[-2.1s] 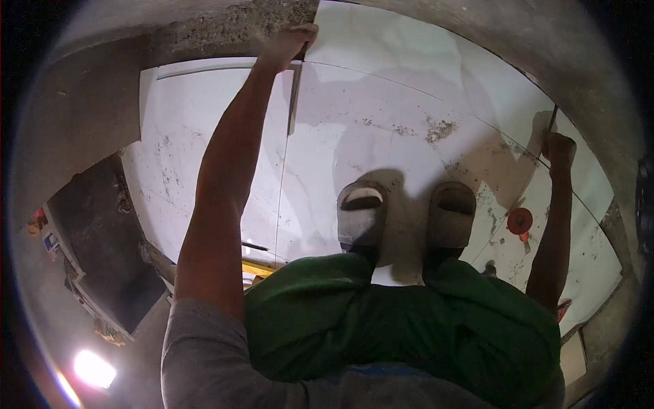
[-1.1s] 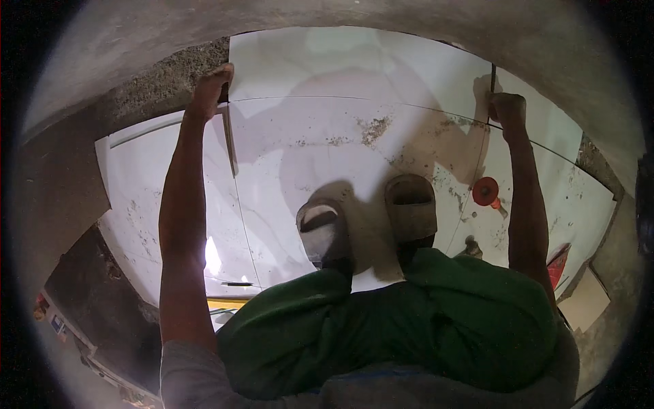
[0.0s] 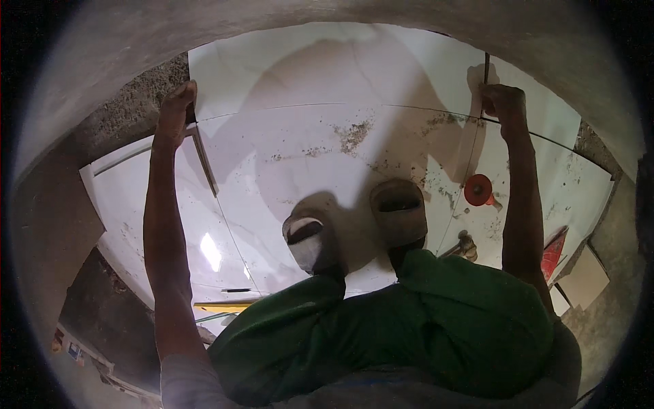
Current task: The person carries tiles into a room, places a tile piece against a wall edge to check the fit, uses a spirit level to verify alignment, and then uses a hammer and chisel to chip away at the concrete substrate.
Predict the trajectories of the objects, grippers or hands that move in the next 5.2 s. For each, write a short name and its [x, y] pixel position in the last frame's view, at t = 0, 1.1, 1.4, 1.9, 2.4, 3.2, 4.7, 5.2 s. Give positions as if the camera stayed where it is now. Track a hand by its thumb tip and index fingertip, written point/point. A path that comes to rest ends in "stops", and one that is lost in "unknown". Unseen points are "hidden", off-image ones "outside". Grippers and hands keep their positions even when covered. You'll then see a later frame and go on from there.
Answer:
long white tile piece: [342, 63] [341, 59] [347, 53] [343, 59] [325, 50] [351, 49] [354, 44] [346, 50]
left hand: [196, 89]/[202, 87] [193, 86]/[197, 84] [195, 84]/[205, 80] [198, 85]/[202, 93] [184, 88]/[190, 82] [201, 83]/[202, 71] [205, 74]/[207, 88] [198, 84]/[207, 79]
right hand: [486, 91]/[489, 100] [484, 90]/[487, 96] [491, 87]/[491, 94] [487, 81]/[491, 93] [477, 82]/[479, 86] [490, 84]/[489, 91] [494, 83]/[496, 91] [485, 81]/[487, 89]

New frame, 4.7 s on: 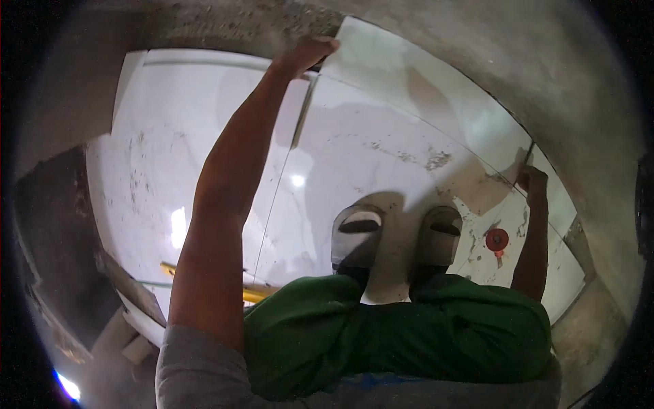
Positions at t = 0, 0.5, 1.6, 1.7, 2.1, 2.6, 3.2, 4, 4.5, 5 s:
long white tile piece: [439, 94] [438, 97] [441, 101] [438, 97] [440, 116] [443, 145] [445, 166] stops
chisel with orange hand guard: [498, 246] [498, 246] [498, 246] [498, 246] [498, 246] [498, 246] [498, 246] [498, 246] [498, 246] [480, 271]
ball-peen hammer with wooden handle: [468, 286] [468, 286] [468, 286] [468, 286] [468, 286] [468, 286] [468, 286] [468, 286] [447, 292] [469, 294]
left hand: [338, 45]/[327, 57] [332, 48]/[335, 49] [323, 44]/[324, 48] [318, 40]/[318, 46] [324, 52]/[321, 54] [355, 92]/[343, 103] [340, 121]/[345, 110] [333, 108]/[309, 114] [440, 170]/[431, 163] [466, 272]/[466, 269]
right hand: [525, 164]/[524, 171] [520, 161]/[519, 167] [518, 164]/[519, 171] [519, 163]/[518, 169] [513, 182]/[511, 186] [520, 207]/[521, 214] [507, 220]/[511, 222] [477, 302]/[488, 302] [426, 303]/[428, 304] [467, 279]/[469, 280]

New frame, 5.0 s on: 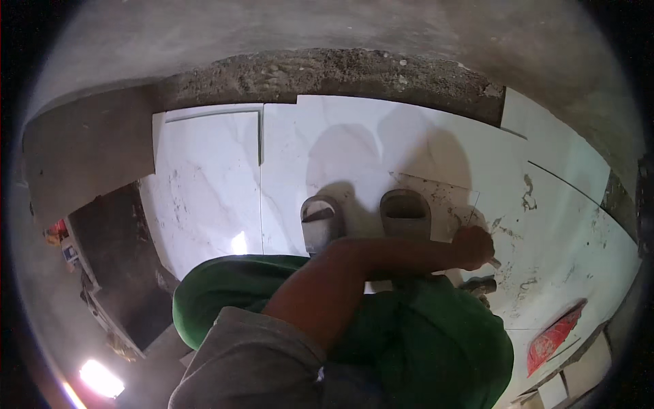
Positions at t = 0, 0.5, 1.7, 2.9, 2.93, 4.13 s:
chisel with orange hand guard: [488, 259] [358, 130] [325, 122] [343, 94] [343, 94] [351, 97]
ball-peen hammer with wooden handle: [478, 287] hidden [445, 256] [322, 220] [320, 227] [306, 194]
left hand: [471, 261]/[472, 257] [347, 142]/[355, 132] [314, 144]/[315, 139] [339, 94]/[345, 98] [341, 95]/[346, 99] [339, 82]/[349, 86]
right hand: [481, 270]/[487, 273] [495, 268]/[500, 271] [476, 267]/[487, 274] [356, 229]/[374, 214] [353, 234]/[370, 218] [330, 204]/[356, 196]

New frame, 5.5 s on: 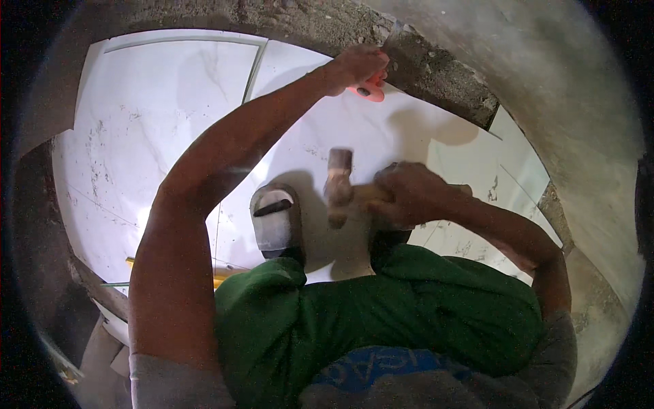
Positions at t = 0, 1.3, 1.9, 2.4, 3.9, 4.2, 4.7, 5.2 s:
chisel with orange hand guard: [375, 74] [386, 68] [359, 63] [364, 60] [370, 60] [360, 57] [343, 59] [348, 57]
ball-peen hammer with wooden handle: [360, 192] [364, 197] [372, 153] [359, 121] [350, 189] [355, 148] [338, 184] [332, 184]
left hand: [393, 80]/[388, 71] [399, 75]/[394, 65] [371, 52]/[374, 51] [371, 56]/[372, 57] [375, 62]/[373, 54] [369, 61]/[367, 58] [354, 57]/[356, 56] [353, 50]/[363, 42]
right hand: [375, 204]/[395, 190] [386, 188]/[403, 178] [379, 171]/[407, 165] [367, 148]/[390, 140] [373, 177]/[385, 171] [365, 161]/[392, 150] [353, 196]/[372, 178] [351, 188]/[363, 174]

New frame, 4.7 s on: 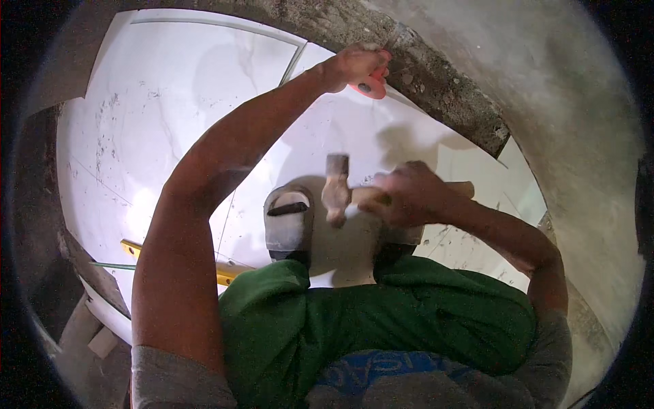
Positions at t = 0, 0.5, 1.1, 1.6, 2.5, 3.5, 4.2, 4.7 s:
chisel with orange hand guard: [375, 74] [380, 73] [383, 72] [389, 64] [365, 66] [374, 62] [379, 56] [381, 53]
ball-peen hammer with wooden handle: [358, 194] [351, 194] [365, 134] [375, 123] [367, 161] [346, 167] [371, 112] [368, 131]
left hand: [387, 74]/[387, 73] [387, 67]/[395, 60] [388, 76]/[393, 71] [390, 80]/[392, 75] [380, 67]/[378, 64] [385, 66]/[378, 64] [386, 56]/[386, 65] [392, 55]/[383, 56]
right hand: [372, 208]/[390, 192] [371, 199]/[382, 187] [381, 158]/[397, 155] [385, 150]/[403, 145] [375, 177]/[398, 169] [372, 185]/[381, 171] [383, 144]/[392, 136] [386, 159]/[398, 150]

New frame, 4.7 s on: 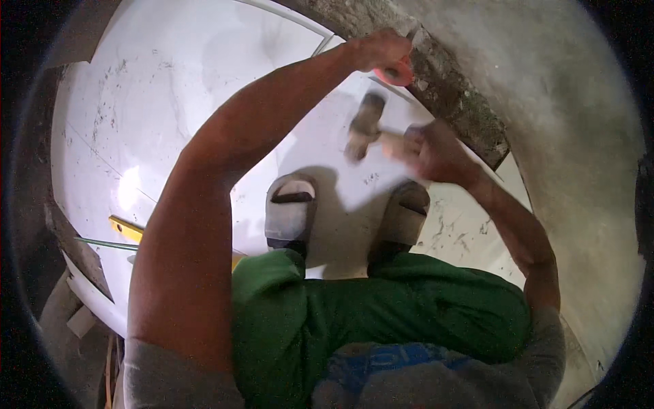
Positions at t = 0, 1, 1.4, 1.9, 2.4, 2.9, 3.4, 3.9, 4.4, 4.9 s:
chisel with orange hand guard: [400, 61] [381, 69] [378, 63] [373, 59] [383, 56] [379, 50] [362, 47] [365, 48] [361, 50] [364, 38]
ball-peen hammer with wooden handle: [382, 136] [385, 164] [355, 182] [345, 207] [369, 128] [367, 102] [363, 153] [345, 104] [325, 165] [331, 199]
left hand: [410, 65]/[400, 65] [396, 63]/[389, 68] [390, 72]/[385, 64] [385, 47]/[382, 56] [399, 58]/[385, 61] [387, 53]/[380, 51] [376, 45]/[369, 44] [373, 62]/[370, 45] [367, 59]/[368, 50] [374, 55]/[367, 42]
right hand: [397, 164]/[408, 157] [396, 173]/[419, 166] [375, 189]/[398, 176] [366, 194]/[380, 177] [382, 160]/[394, 152] [374, 120]/[401, 129] [371, 171]/[403, 163] [352, 123]/[374, 120] [341, 164]/[370, 158] [356, 188]/[371, 176]

